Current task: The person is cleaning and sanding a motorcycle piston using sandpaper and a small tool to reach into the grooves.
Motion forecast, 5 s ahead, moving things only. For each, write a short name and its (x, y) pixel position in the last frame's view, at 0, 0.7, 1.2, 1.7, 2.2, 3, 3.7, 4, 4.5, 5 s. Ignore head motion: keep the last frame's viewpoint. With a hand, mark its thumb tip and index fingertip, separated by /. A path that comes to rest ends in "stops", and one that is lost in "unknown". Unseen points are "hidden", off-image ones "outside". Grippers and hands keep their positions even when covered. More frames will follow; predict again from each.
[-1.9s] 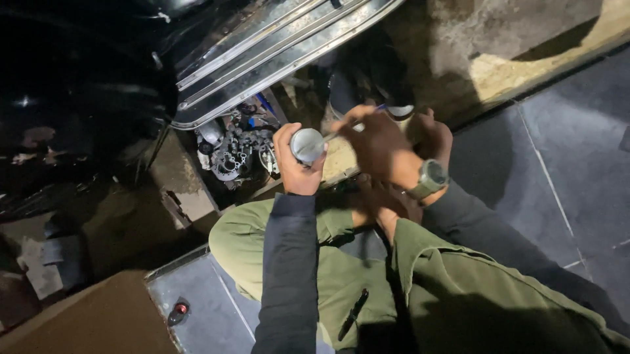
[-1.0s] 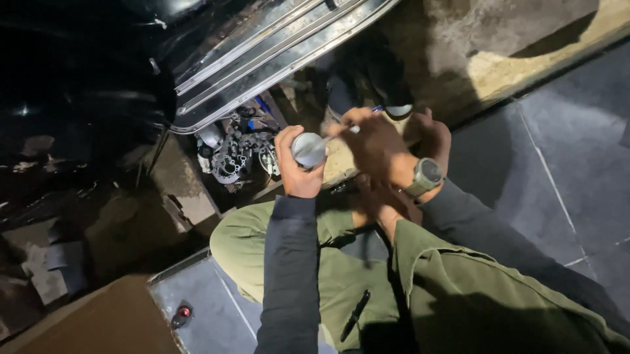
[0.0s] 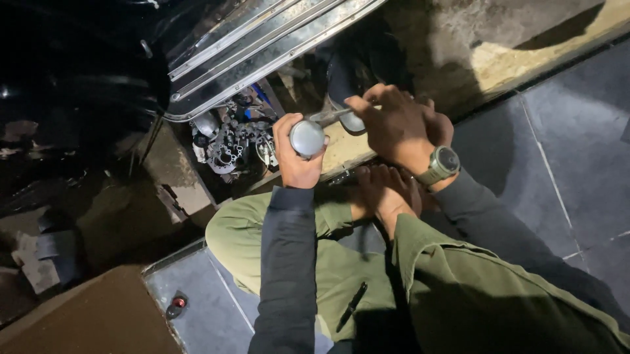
clear-handled toothbrush: (350, 110) (350, 109) (354, 104) (335, 121) (327, 136) (330, 134) (351, 106) (336, 123) (340, 122) (351, 115)
right hand: (367, 114)/(352, 103) (376, 123)/(361, 114) (369, 109)/(363, 105) (352, 129)/(344, 132) (333, 137)/(325, 133) (336, 141)/(327, 129) (352, 113)/(359, 111) (340, 131)/(348, 130) (338, 126)/(348, 122) (347, 112)/(361, 112)

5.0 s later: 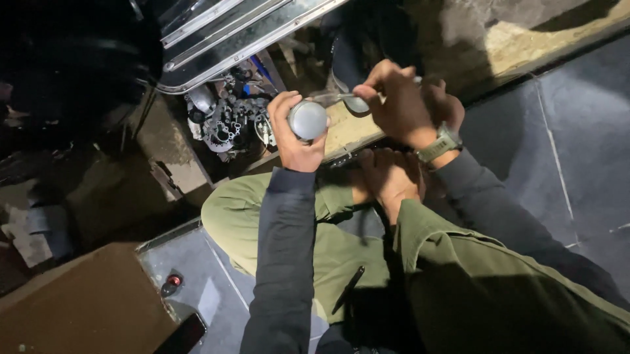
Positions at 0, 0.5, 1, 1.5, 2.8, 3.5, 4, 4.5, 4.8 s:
clear-handled toothbrush: (358, 94) (361, 95) (371, 86) (377, 84) (361, 99) (358, 96) (359, 95) (358, 96) (352, 100)
left hand: (327, 122)/(299, 98) (335, 123)/(310, 96) (332, 119)/(304, 95) (334, 120)/(309, 97) (335, 123)/(312, 96) (329, 121)/(301, 98) stops
right hand: (354, 92)/(369, 92) (354, 91)/(375, 95) (368, 81)/(384, 83) (378, 75)/(394, 79) (354, 95)/(374, 96) (355, 92)/(373, 93) (368, 94)/(373, 98) (365, 94)/(374, 103) (363, 104)/(368, 105)

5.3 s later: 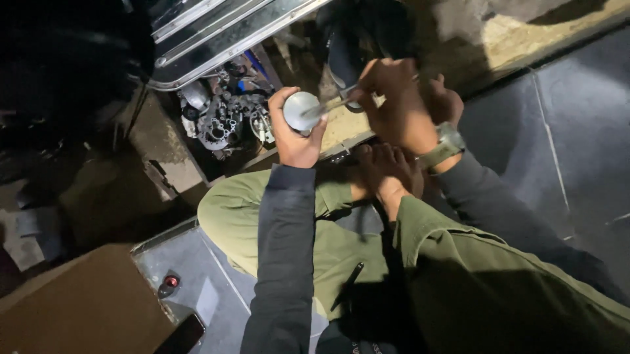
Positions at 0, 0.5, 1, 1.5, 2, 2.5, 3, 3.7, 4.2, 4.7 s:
silver metal piston: (301, 111) (301, 111) (307, 112) (308, 113) (307, 111) (287, 108) (290, 107) (310, 113) (316, 109) (313, 108)
left hand: (325, 118)/(294, 90) (322, 120)/(294, 90) (326, 120)/(299, 90) (329, 115)/(302, 89) (324, 114)/(298, 87) (314, 109)/(275, 88) (316, 106)/(281, 87) (326, 118)/(301, 88) stops
right hand: (357, 99)/(359, 95) (347, 101)/(354, 101) (349, 101)/(356, 100) (347, 103)/(355, 103) (347, 96)/(352, 100) (348, 94)/(354, 96) (357, 93)/(362, 94) (343, 95)/(347, 96) (347, 96)/(348, 100) (354, 92)/(356, 104)

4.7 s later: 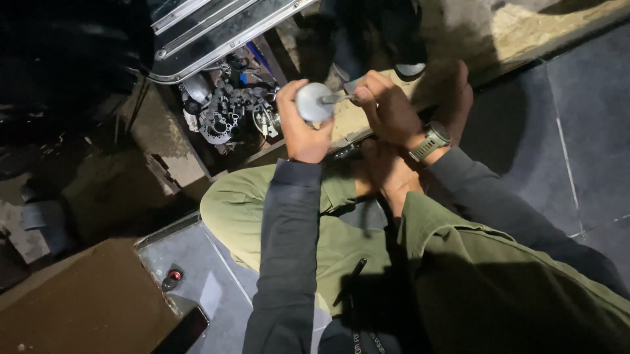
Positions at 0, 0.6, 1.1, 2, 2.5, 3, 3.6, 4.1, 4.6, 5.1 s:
silver metal piston: (315, 102) (274, 95) (280, 95) (279, 99) (278, 97) (287, 99) (294, 98) (299, 95) (311, 102) (322, 104)
clear-handled toothbrush: (355, 96) (349, 104) (342, 111) (342, 115) (339, 122) (337, 123) (338, 120) (340, 117) stops
left hand: (328, 114)/(305, 79) (309, 98)/(269, 80) (313, 98)/(273, 79) (311, 105)/(275, 78) (308, 100)/(270, 80) (311, 106)/(275, 75) (308, 113)/(282, 71) (309, 112)/(289, 70) (312, 115)/(304, 74) (323, 121)/(318, 75)
right hand: (357, 86)/(359, 98) (355, 102)/(358, 116) (343, 121)/(340, 114) (347, 120)/(346, 129) (345, 125)/(347, 134) (342, 123)/(346, 133) (345, 118)/(349, 133) stops

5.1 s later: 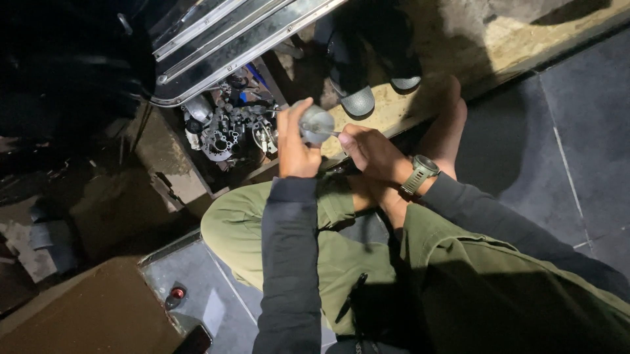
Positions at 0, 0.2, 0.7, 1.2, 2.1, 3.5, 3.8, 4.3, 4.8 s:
silver metal piston: (316, 125) (298, 121) (291, 119) (290, 116) (281, 117) (282, 117) (282, 116) (287, 119) (302, 120)
left hand: (318, 140)/(311, 97) (306, 133)/(288, 96) (302, 133)/(279, 90) (315, 122)/(277, 92) (303, 123)/(268, 90) (299, 132)/(269, 94) (303, 128)/(268, 91) (303, 134)/(277, 93) (310, 132)/(293, 94)

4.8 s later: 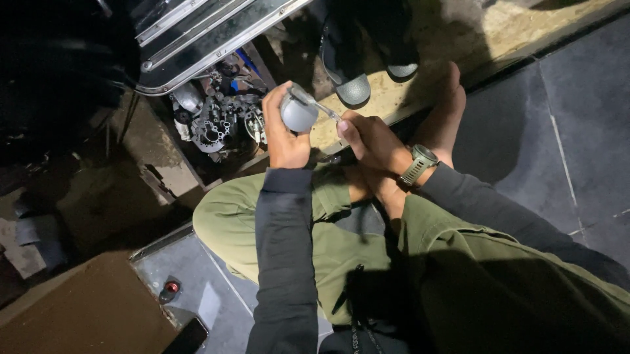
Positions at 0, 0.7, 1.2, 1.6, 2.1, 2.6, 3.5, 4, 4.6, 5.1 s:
silver metal piston: (299, 111) (287, 104) (291, 103) (293, 107) (286, 103) (280, 98) (294, 94) (293, 107) (287, 100) (299, 109)
clear-handled toothbrush: (331, 114) (330, 112) (339, 116) (342, 121) (331, 116) (313, 113) (336, 113) (329, 129) (317, 121) (329, 130)
left hand: (307, 123)/(290, 83) (300, 116)/(274, 78) (311, 111)/(280, 83) (311, 116)/(283, 87) (306, 112)/(274, 84) (290, 110)/(264, 81) (311, 107)/(285, 76) (310, 118)/(285, 88) (299, 115)/(272, 76) (307, 122)/(284, 82)
right hand: (346, 125)/(342, 136) (343, 123)/(345, 132) (352, 127)/(354, 131) (353, 131)/(354, 136) (346, 127)/(354, 139) (329, 126)/(327, 131) (348, 124)/(349, 126) (339, 150)/(339, 135) (325, 132)/(323, 131) (339, 135)/(335, 137)

